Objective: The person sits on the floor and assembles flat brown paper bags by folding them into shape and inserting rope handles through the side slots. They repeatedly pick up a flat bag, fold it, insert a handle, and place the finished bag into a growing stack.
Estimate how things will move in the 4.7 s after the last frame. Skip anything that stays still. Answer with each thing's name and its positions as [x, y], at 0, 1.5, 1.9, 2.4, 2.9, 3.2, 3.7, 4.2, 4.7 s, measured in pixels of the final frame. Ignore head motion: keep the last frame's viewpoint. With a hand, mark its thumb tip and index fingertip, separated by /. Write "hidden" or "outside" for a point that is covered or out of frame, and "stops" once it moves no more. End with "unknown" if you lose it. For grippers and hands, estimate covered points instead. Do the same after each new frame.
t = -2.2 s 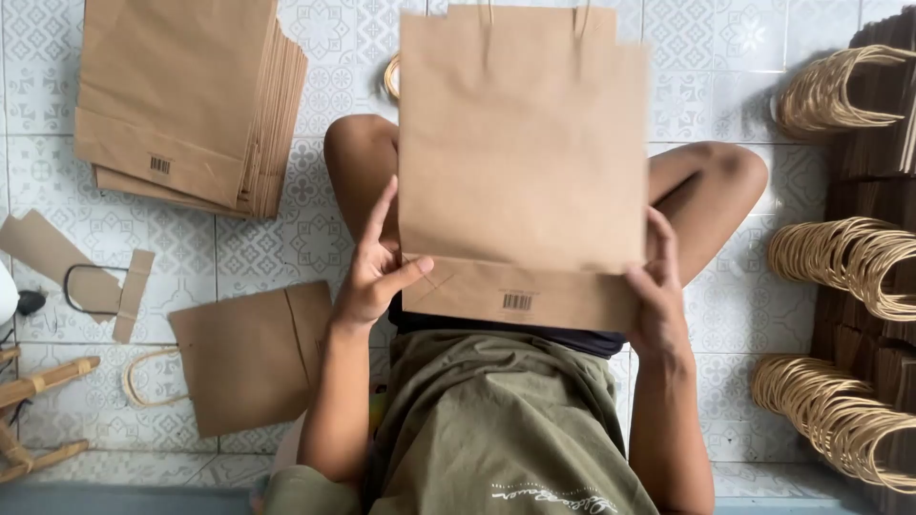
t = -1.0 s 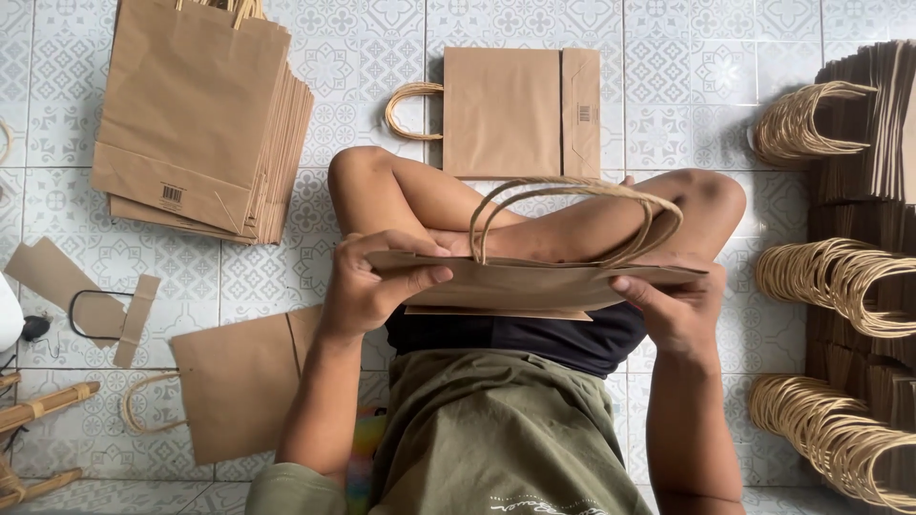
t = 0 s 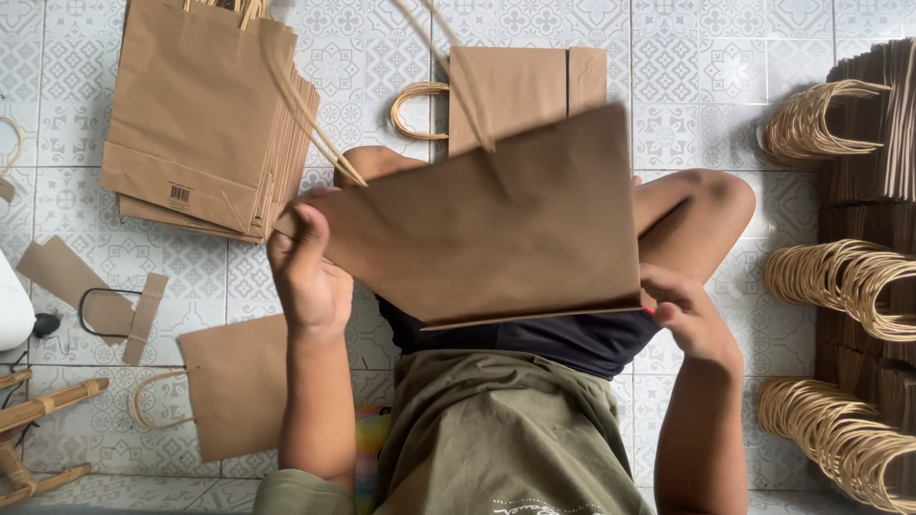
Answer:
brown paper bag with rope handles: [479, 229] [535, 254] [538, 253] [548, 266] [532, 269] [532, 272] [538, 264] [541, 259] [556, 148]
left hand: [303, 205]/[328, 191] [288, 208]/[297, 239] [261, 263]/[291, 238] [258, 304]/[262, 251] [240, 282]/[237, 256] [262, 275]/[258, 265] [241, 250]/[273, 279] [306, 218]/[304, 253] [360, 113]/[372, 114]
right hand: [673, 315]/[613, 282] [668, 247]/[670, 278] [683, 248]/[665, 269] [706, 250]/[695, 287] [674, 269]/[658, 272] [672, 271]/[658, 270] [678, 266]/[663, 269] [663, 250]/[658, 271] [657, 142]/[658, 139]

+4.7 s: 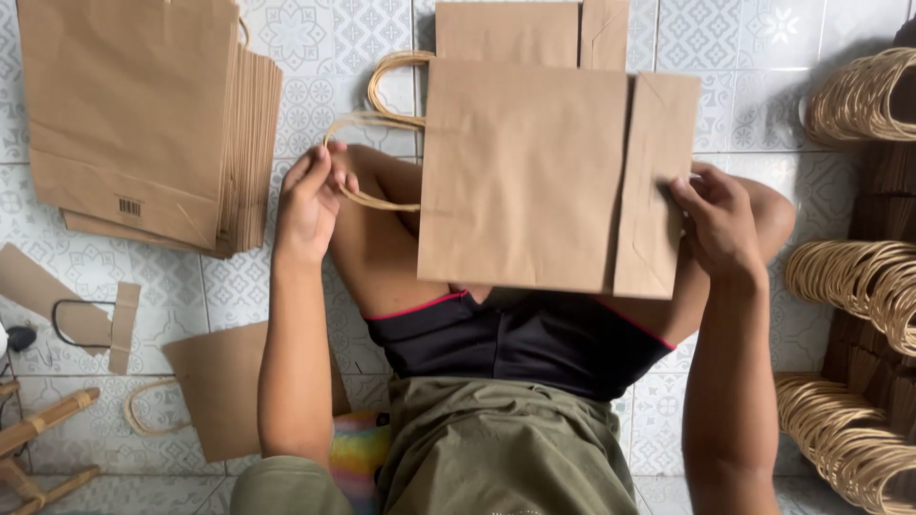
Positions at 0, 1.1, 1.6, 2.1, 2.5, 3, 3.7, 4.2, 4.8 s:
brown paper bag with rope handles: [555, 177] [526, 102] [528, 106] [526, 108] [528, 109] [534, 84] stops
brown paper bag with rope handles: [129, 117] [129, 117] [129, 117] [129, 117] [129, 117] [129, 117] [169, 122] [162, 131] [294, 152]
left hand: [320, 149]/[335, 145] [384, 109]/[368, 95] [380, 114]/[371, 103] [382, 111]/[373, 102] [383, 109]/[375, 101] [334, 116]/[329, 97] [62, 204]/[17, 196] [82, 207]/[53, 208] [220, 265]/[215, 247]
right hand: [674, 179]/[676, 169] [608, 118]/[631, 96] [598, 120]/[626, 103] [600, 121]/[627, 108] [601, 119]/[626, 111] [522, 118]/[531, 109] [181, 236]/[188, 235] [193, 226]/[219, 216] [376, 224]/[373, 229]

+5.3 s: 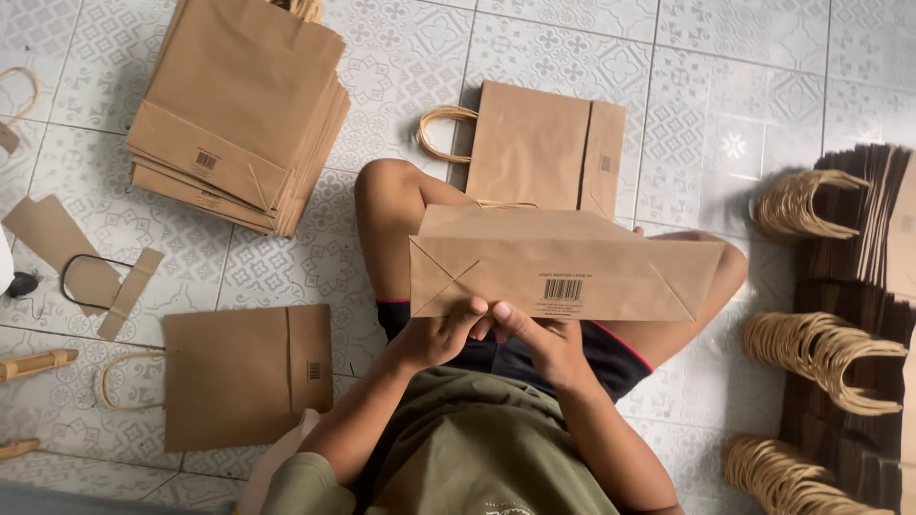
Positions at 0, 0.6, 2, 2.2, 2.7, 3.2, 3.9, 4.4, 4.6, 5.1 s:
brown paper bag with rope handles: [555, 260] [544, 279] [541, 262] [541, 260] [546, 261] [535, 280] [537, 266] [536, 251] [526, 270] [539, 236]
left hand: [480, 298]/[466, 343] [450, 332]/[458, 356] [413, 296]/[459, 319] [391, 274]/[436, 243] [462, 276]/[457, 256] [435, 256]/[423, 296] [425, 283]/[438, 231] [458, 281]/[427, 200] [456, 273]/[441, 212] [464, 298]/[422, 201]
right hand: [491, 308]/[492, 314] [556, 319]/[522, 344] [677, 317]/[613, 338] [670, 317]/[608, 337] [643, 314]/[674, 278] [657, 322]/[641, 340] [650, 337]/[651, 369] [615, 326]/[692, 256] [627, 311]/[654, 265] [620, 317]/[637, 293]

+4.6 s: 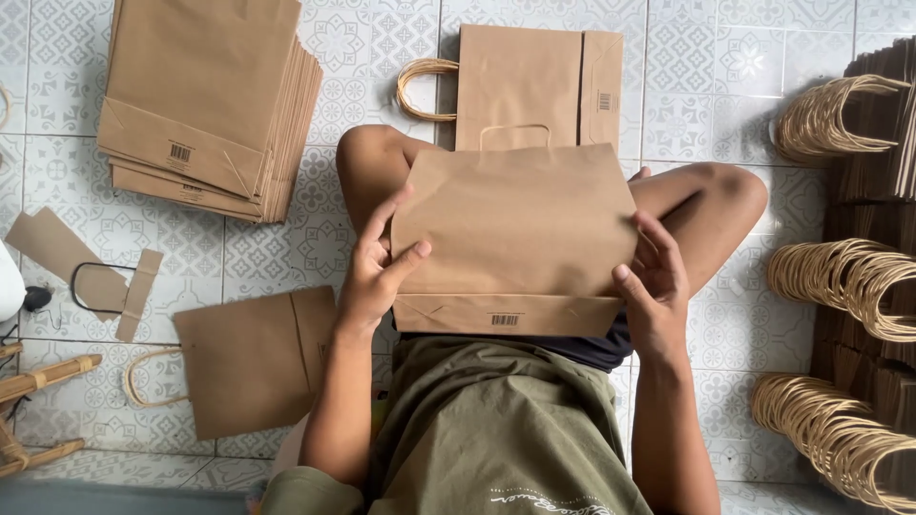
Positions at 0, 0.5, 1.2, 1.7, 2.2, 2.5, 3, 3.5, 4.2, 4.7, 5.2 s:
brown paper bag with rope handles: [515, 237] [526, 201] [538, 272] [543, 301] [533, 281] [522, 275] [504, 289] [496, 284] [532, 253] [574, 224] [571, 223]
left hand: [428, 247]/[405, 184] [441, 272]/[382, 174] [450, 267]/[446, 250] [475, 304]/[466, 297] [435, 269]/[440, 260] [416, 256]/[414, 248] [427, 243]/[432, 241] [483, 277]/[485, 266] [510, 251]/[497, 256] [461, 248]/[463, 271] [459, 302]/[473, 304]
right hand: [616, 268]/[642, 215] [612, 276]/[629, 248] [627, 282]/[640, 273] [655, 339]/[640, 316] [669, 308]/[680, 290] [686, 296]/[675, 287] [714, 330]/[597, 311] [556, 314]/[514, 294] [581, 269]/[558, 245] [679, 180]/[659, 139] [663, 165]/[646, 145]

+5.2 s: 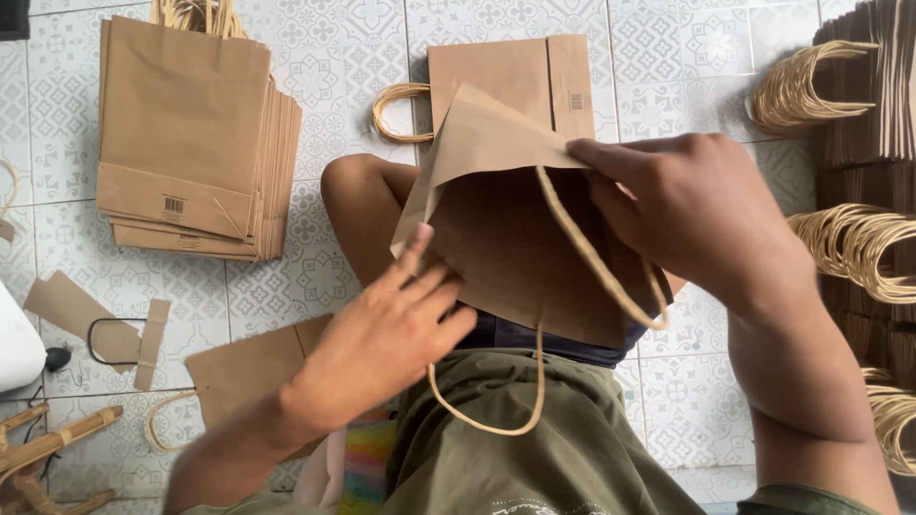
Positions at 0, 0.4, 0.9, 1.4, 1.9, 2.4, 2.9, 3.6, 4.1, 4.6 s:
brown paper bag with rope handles: [522, 229] [481, 226] [500, 240] [541, 241] [496, 198] [443, 107] [486, 118] [512, 108] [516, 109] [508, 112]
left hand: [431, 318]/[443, 318] [492, 274]/[491, 262] [533, 261]/[531, 228] [357, 211]/[355, 170] [409, 165]/[406, 152] [336, 82]/[326, 107] [383, 137]/[379, 120] [392, 118]/[393, 123] [390, 134]/[386, 129] [388, 139]/[381, 114]
right hand: [598, 163]/[581, 146] [540, 165]/[532, 153] [572, 163]/[557, 148] [595, 192]/[563, 166] [598, 168]/[557, 167] [591, 144]/[560, 136] [581, 135]/[585, 128] [572, 86]/[589, 62] [575, 88]/[595, 61] [565, 105]/[586, 84]

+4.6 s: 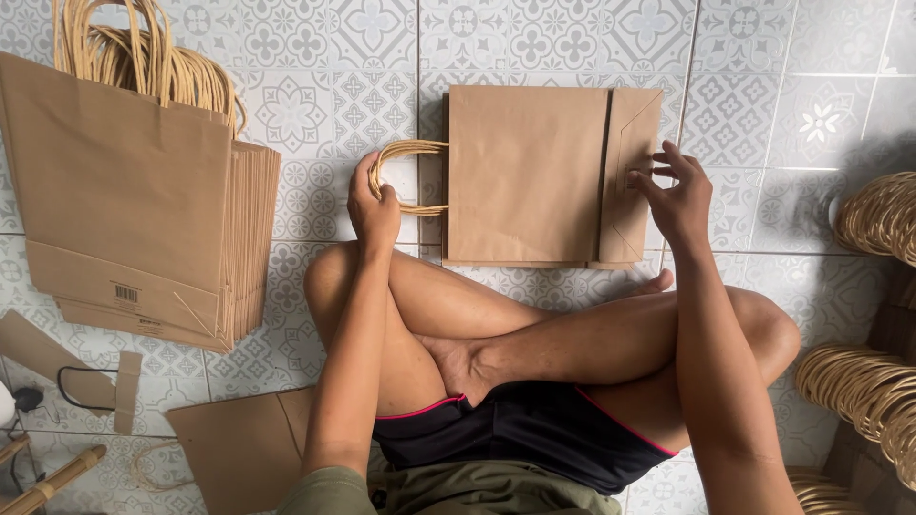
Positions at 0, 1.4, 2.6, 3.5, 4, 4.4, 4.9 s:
brown paper bag with rope handles: [551, 175] [552, 187] [571, 176] [579, 198] [555, 190] [549, 186] [546, 180]
small stack of brown paper bags: [547, 180] [553, 194] [576, 212] [586, 180] [553, 195] [548, 190] [546, 184]
left hand: [387, 188]/[379, 152] [403, 186]/[380, 172] [364, 168]/[368, 167] [361, 185]/[363, 179] [389, 186]/[385, 199] [387, 178]/[379, 186] [384, 182]/[378, 182]
right hand: [630, 175]/[666, 144] [618, 186]/[656, 167] [668, 218]/[643, 191] [635, 216]/[669, 181] [614, 208]/[628, 198] [595, 198]/[633, 187] [618, 181]/[656, 167]

